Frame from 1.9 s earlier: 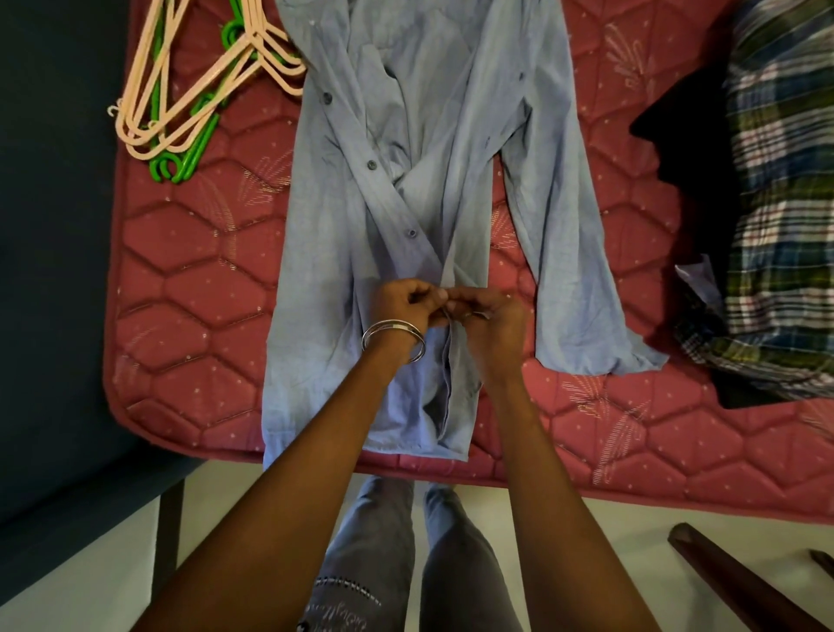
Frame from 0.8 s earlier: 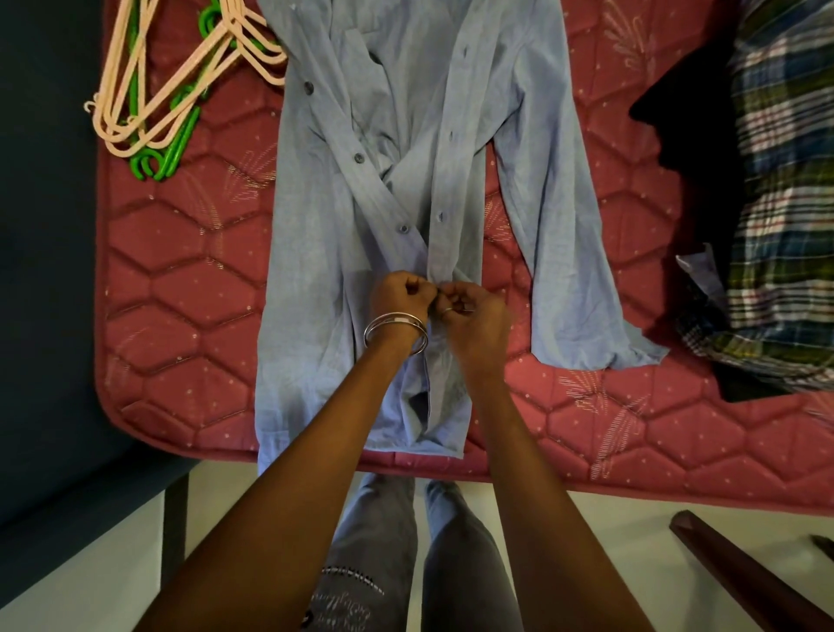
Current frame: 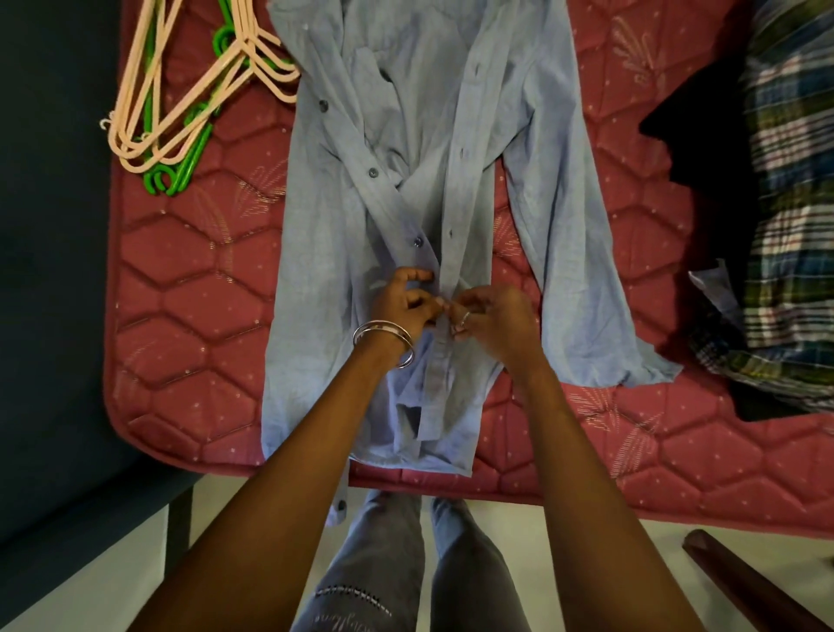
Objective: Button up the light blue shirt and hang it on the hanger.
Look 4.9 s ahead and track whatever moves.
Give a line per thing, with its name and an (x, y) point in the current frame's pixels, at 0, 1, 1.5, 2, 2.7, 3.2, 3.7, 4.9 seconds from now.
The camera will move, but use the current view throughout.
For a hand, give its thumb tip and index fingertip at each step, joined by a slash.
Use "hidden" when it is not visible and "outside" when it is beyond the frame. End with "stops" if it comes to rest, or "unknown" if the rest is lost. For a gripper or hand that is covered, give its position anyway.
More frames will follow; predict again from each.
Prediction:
light blue shirt: (430, 215) (430, 251) (421, 269) (410, 291) (418, 323) (417, 301) stops
left hand: (436, 302)/(428, 277) (331, 379)/(335, 358) unknown
right hand: (448, 305)/(448, 308) (493, 343)/(480, 345) unknown

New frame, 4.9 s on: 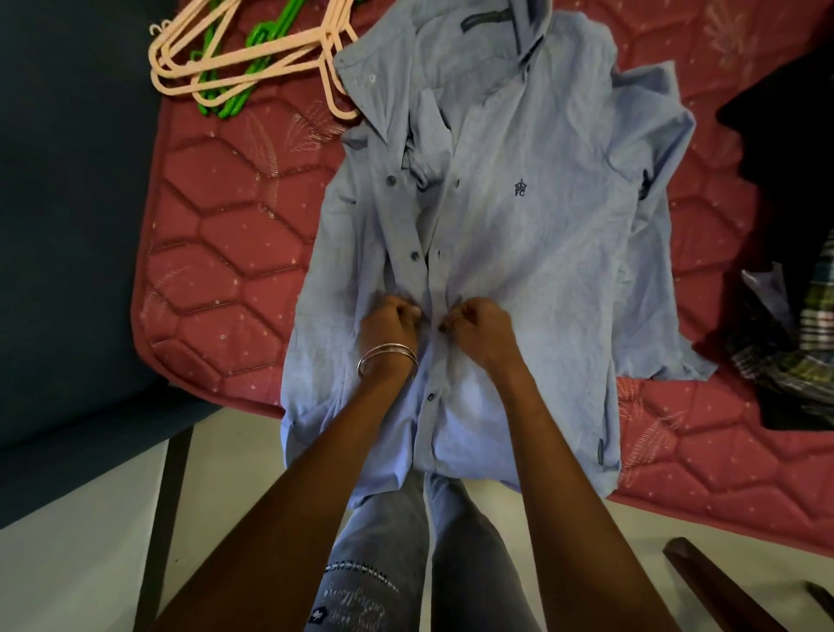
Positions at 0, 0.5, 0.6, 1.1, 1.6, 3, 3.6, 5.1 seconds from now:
light blue shirt: (463, 261) (490, 242) (490, 236) (486, 234) (486, 233) (486, 231) (480, 236) (455, 267)
left hand: (409, 310)/(416, 314) (409, 245)/(406, 245) (409, 242)/(409, 245) (425, 256)/(415, 247) (429, 253)/(425, 244) (450, 246)/(443, 257) (436, 250)/(432, 240) (441, 178)/(443, 188)
right hand: (458, 319)/(452, 331) (449, 249)/(453, 252) (456, 255)/(451, 251) (447, 260)/(438, 249) (452, 258)/(446, 256) (445, 261)/(448, 259) (449, 264)/(444, 260) (464, 179)/(455, 171)

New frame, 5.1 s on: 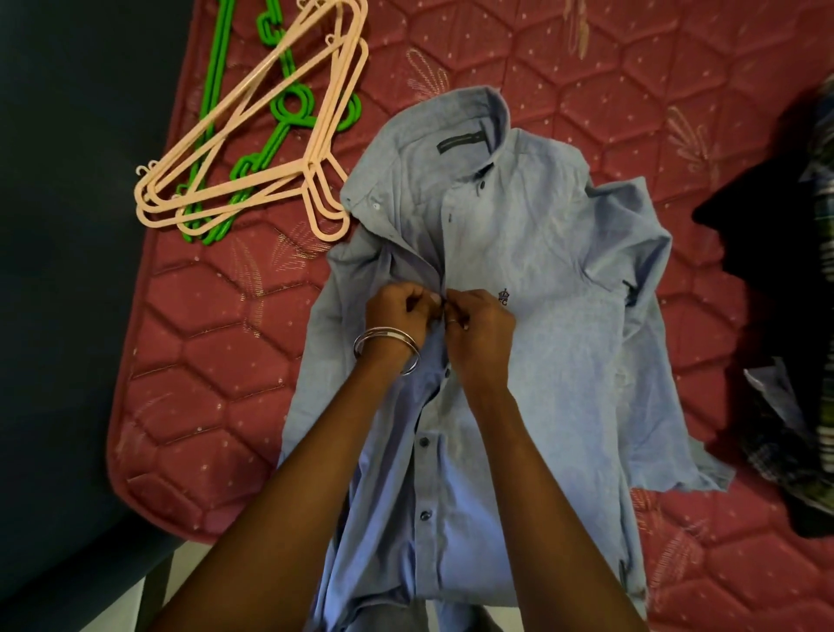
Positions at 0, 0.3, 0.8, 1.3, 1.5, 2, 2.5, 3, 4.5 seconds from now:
light blue shirt: (450, 384) (450, 391) (457, 389) (457, 388) (461, 390) (457, 380) (467, 363) (461, 371) (461, 371)
peach plastic hanger: (274, 137) (274, 137) (274, 137) (274, 137) (274, 137) (274, 137) (274, 137) (280, 123) (381, 182)
left hand: (429, 297)/(432, 305) (432, 295)/(433, 305) (443, 283)/(443, 294) (431, 287)/(419, 274) (435, 284)/(415, 268) (379, 188)/(342, 192) (439, 195)/(424, 160) (230, 200)/(245, 188) (262, 160)/(273, 172)
right hand: (453, 302)/(443, 292) (453, 304)/(445, 291) (442, 298)/(444, 288) (453, 305)/(448, 287) (441, 302)/(444, 290) (477, 133)/(495, 182) (500, 163)/(524, 156) (342, 126)/(344, 131) (500, 160)/(470, 176)

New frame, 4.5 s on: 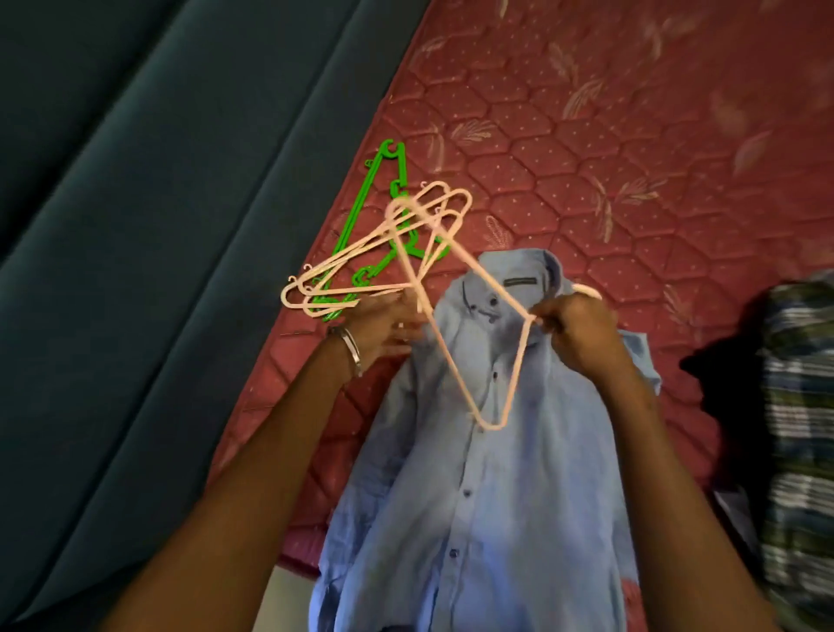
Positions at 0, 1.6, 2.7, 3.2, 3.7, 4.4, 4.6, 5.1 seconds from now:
light blue shirt: (489, 463) (506, 448) (503, 445) (508, 439) (497, 448) stops
peach plastic hanger: (469, 313) (554, 202) (562, 288) (567, 254) (560, 264) stops
left hand: (415, 301)/(422, 310) (489, 278)/(466, 277) (538, 266)/(520, 277) (523, 284)/(522, 273) (507, 323)/(516, 317) (525, 327)/(521, 324) (526, 323)/(521, 324) (537, 322)/(534, 330)
right hand: (553, 324)/(532, 327) (644, 227)/(646, 220) (601, 236)/(611, 255) (604, 179)/(597, 208) (525, 336)/(555, 337) (554, 337)/(552, 338) (549, 331)/(547, 335) (552, 326)/(544, 327)

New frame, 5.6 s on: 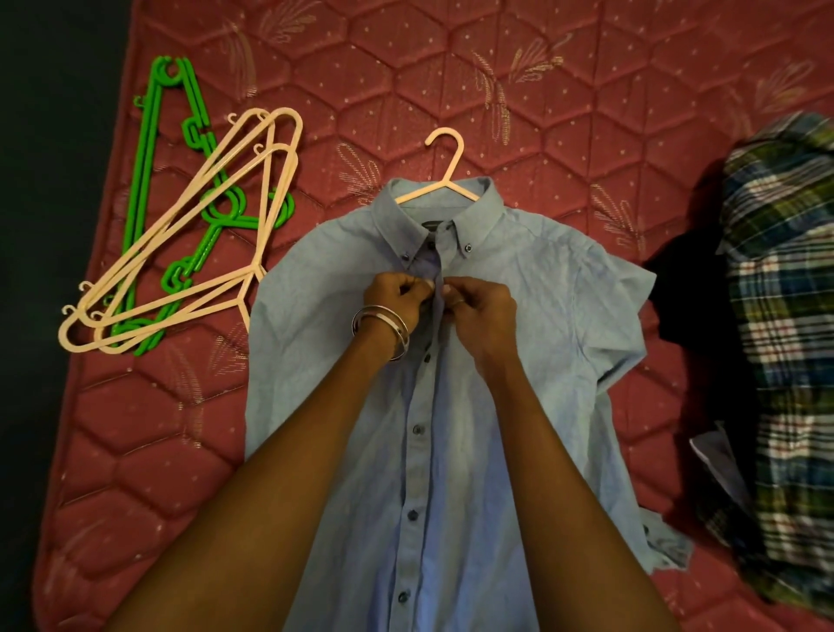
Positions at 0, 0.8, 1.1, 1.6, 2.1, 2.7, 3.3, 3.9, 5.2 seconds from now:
left hand: (427, 282)/(427, 300) (431, 284)/(434, 300) (430, 285)/(437, 296) (431, 289)/(429, 290) (427, 276)/(428, 296) (436, 287)/(426, 286) (420, 233)/(420, 233) (426, 245)/(421, 250) (436, 234)/(443, 235)
right hand: (450, 289)/(438, 287) (442, 298)/(439, 293) (450, 299)/(441, 294) (452, 295)/(441, 300) (436, 294)/(438, 287) (443, 293)/(439, 302) (475, 241)/(458, 236) (464, 260)/(448, 253) (458, 251)/(466, 242)

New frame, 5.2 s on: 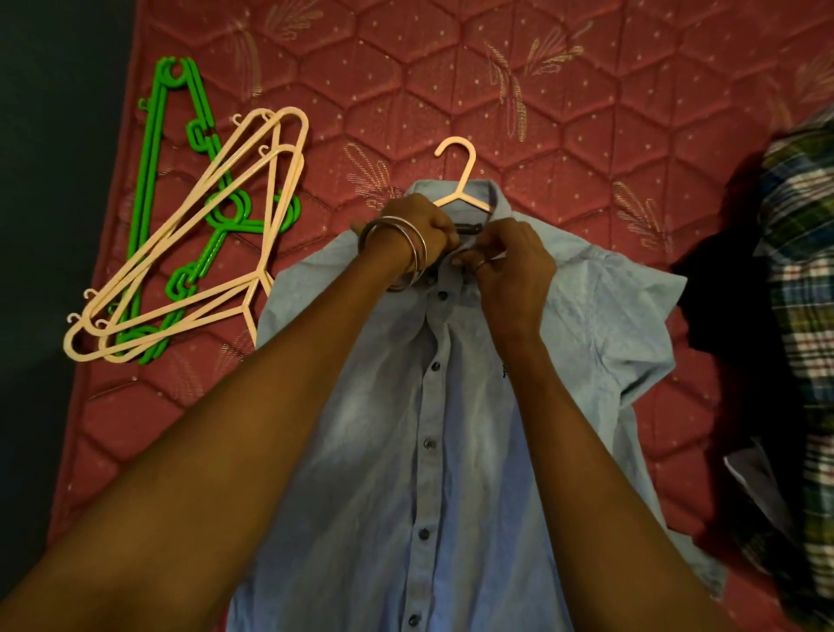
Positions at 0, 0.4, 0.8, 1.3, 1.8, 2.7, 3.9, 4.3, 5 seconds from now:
left hand: (448, 237)/(456, 238) (451, 235)/(463, 243) (440, 246)/(449, 242) (450, 249)/(449, 253) (456, 253)/(448, 272) (382, 240)/(386, 217) unknown
right hand: (472, 255)/(480, 246) (478, 257)/(471, 246) (466, 254)/(465, 246) (462, 259)/(466, 251) (460, 278)/(468, 268) (470, 190)/(476, 178) unknown

